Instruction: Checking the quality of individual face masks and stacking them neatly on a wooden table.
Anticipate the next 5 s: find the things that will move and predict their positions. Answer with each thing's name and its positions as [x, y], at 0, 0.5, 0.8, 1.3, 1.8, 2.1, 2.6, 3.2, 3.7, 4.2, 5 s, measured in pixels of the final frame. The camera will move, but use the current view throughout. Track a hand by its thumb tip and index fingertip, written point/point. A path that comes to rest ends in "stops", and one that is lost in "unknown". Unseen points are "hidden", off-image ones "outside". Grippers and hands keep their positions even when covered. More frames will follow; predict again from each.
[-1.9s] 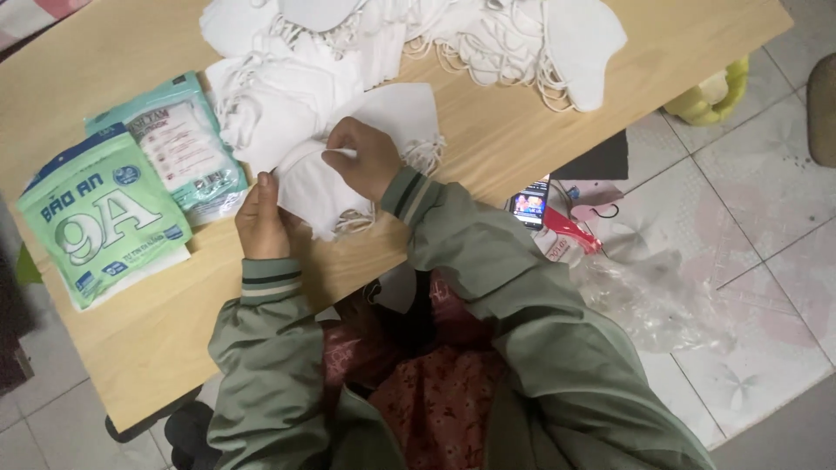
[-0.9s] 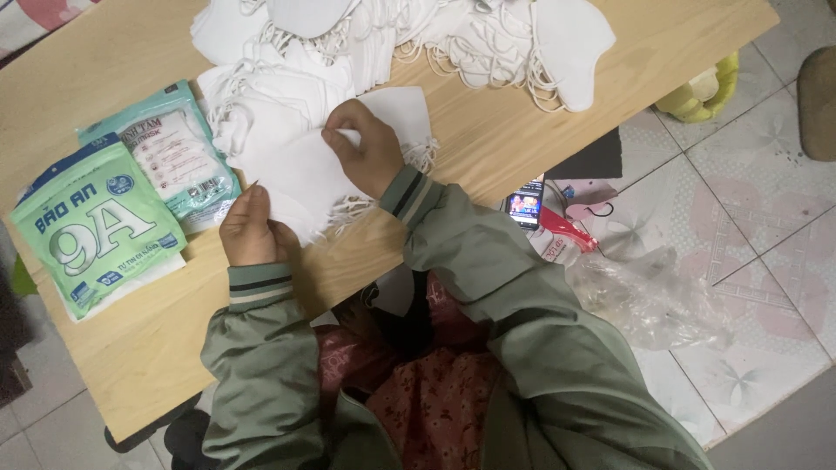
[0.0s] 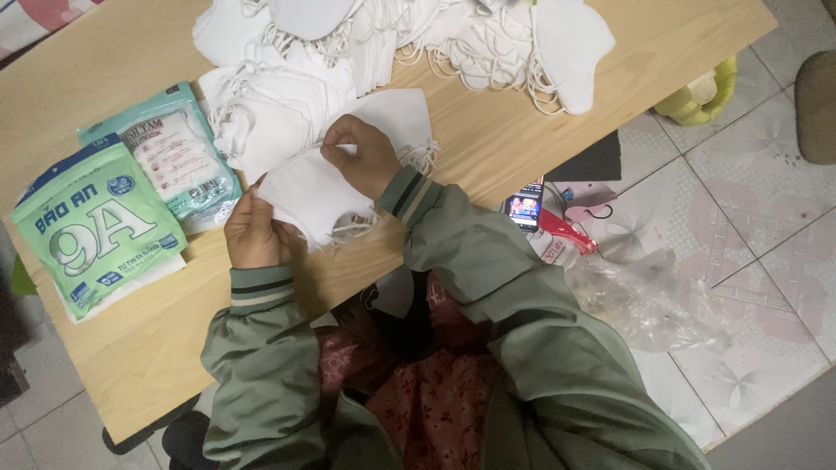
stack of white face masks: [317, 206] [320, 206] [321, 206] [316, 209] [316, 210] [310, 216] [319, 219] [321, 215] [316, 213] [317, 224] [319, 211]
white face mask: [311, 191] [316, 192] [315, 194] [313, 200] [314, 195] [317, 156] [309, 207] [312, 203] [312, 203] hidden hidden
white face mask: [398, 117] [398, 117] [398, 117] [398, 117] [398, 117] [398, 117] [398, 117] [398, 117] [341, 136] [324, 173] [306, 191]
left hand: [256, 193]/[270, 180] [255, 188]/[265, 172] [276, 190]/[269, 173] [258, 196]/[269, 182] [249, 196]/[256, 183] [261, 194]/[265, 179] [281, 190]/[282, 177] [280, 187]/[283, 177] [265, 191]/[265, 180] [269, 189]/[272, 177] [271, 186]/[277, 174]
right hand: [327, 141]/[326, 138] [326, 141]/[325, 138] [318, 149]/[318, 142] [315, 179]/[314, 160] [338, 152]/[339, 150] [344, 119]/[349, 123] [314, 161]/[320, 163] [395, 114]/[416, 74] [370, 98]/[371, 94] [349, 124]/[350, 114] [366, 103]/[366, 96]

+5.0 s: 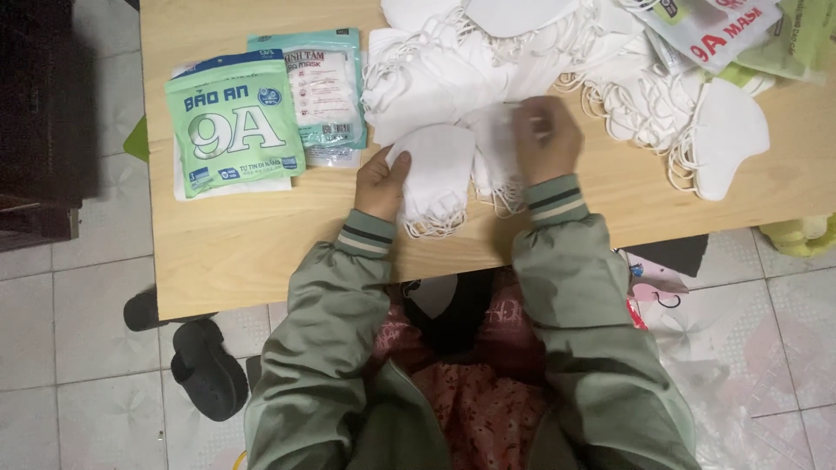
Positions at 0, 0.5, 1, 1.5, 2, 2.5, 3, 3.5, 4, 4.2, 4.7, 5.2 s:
white face mask: [496, 141] [496, 141] [507, 140] [507, 132] [443, 160] [435, 163] [435, 163] [435, 163] [435, 163] hidden hidden hidden
white face mask: hidden hidden hidden hidden [514, 135] [514, 135] [514, 135] [504, 138] [506, 125] [463, 149] [440, 166] [439, 166]
white face mask: hidden hidden hidden hidden hidden hidden hidden hidden hidden hidden [486, 132] [505, 138]
left hand: [404, 149]/[410, 141] [396, 153]/[378, 121] [390, 151]/[386, 123] [390, 152]/[390, 127] [399, 146]/[396, 129] [396, 151]/[404, 132] [395, 152]/[404, 134] [395, 152]/[402, 135] [394, 150]/[402, 133] [396, 143]/[405, 133] stops
right hand: [521, 110]/[523, 103] [542, 127]/[569, 99] [550, 112]/[555, 90] [543, 112]/[551, 93] [472, 140]/[477, 121] [544, 115]/[567, 92] [542, 126]/[560, 98] [551, 118]/[546, 113] [567, 105]/[565, 101] [520, 116]/[514, 110] [497, 119]/[496, 115] [529, 136]/[553, 120]

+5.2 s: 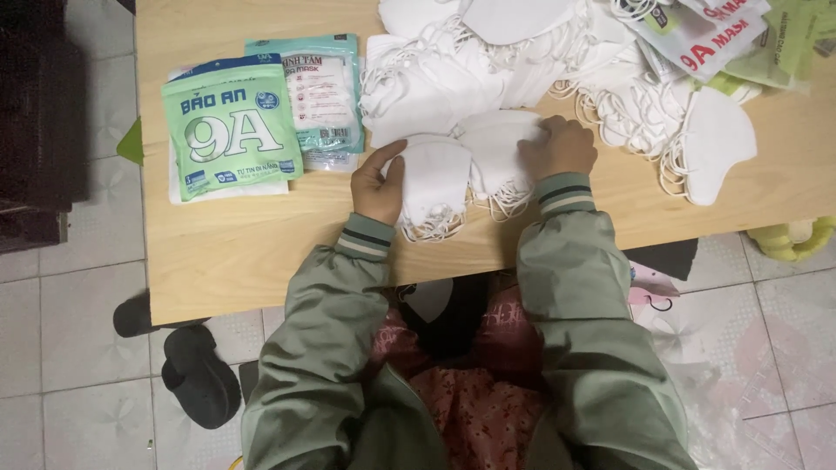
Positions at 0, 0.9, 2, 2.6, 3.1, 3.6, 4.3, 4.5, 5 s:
white face mask: [499, 145] [438, 174] [437, 175] [437, 175] hidden hidden hidden hidden hidden
white face mask: hidden [527, 135] [527, 135] [515, 139] [503, 130] [444, 157] [435, 164] [430, 162] hidden
white face mask: hidden hidden hidden hidden hidden [523, 139] [523, 139] [502, 137] [465, 144]
right hand: [523, 143]/[546, 127] [462, 141]/[465, 131] [512, 135]/[532, 132] [509, 136]/[532, 120] [502, 119]/[505, 111] [438, 143]/[450, 133] [521, 132]/[547, 99] [528, 117]/[537, 100] [518, 117]/[522, 110]

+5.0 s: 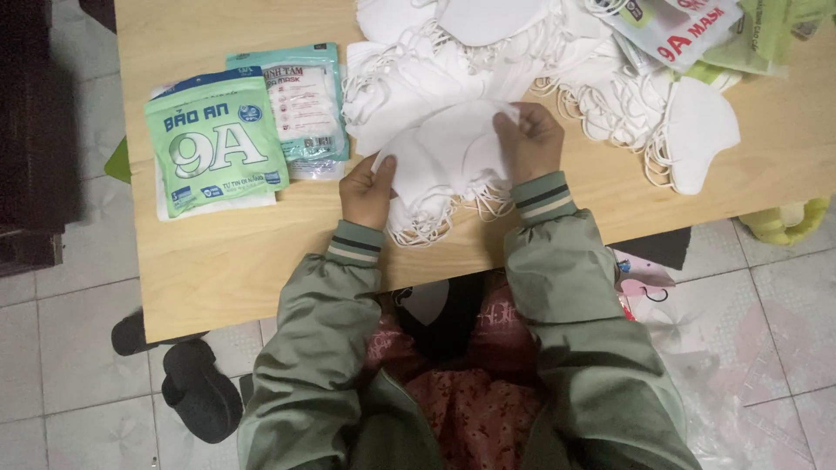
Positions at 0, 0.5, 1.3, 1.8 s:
stack of white face masks: [417, 201] [417, 203] [415, 187] [413, 184]
white face mask: [447, 148] [427, 162] [412, 162] [412, 162]
left hand: [386, 159]/[389, 151] [402, 158]/[404, 149] [379, 162]/[369, 143] [379, 164]/[367, 134]
right hand: [500, 118]/[504, 110] [457, 134]/[461, 126] [510, 129]/[530, 101] [538, 103]/[535, 94]

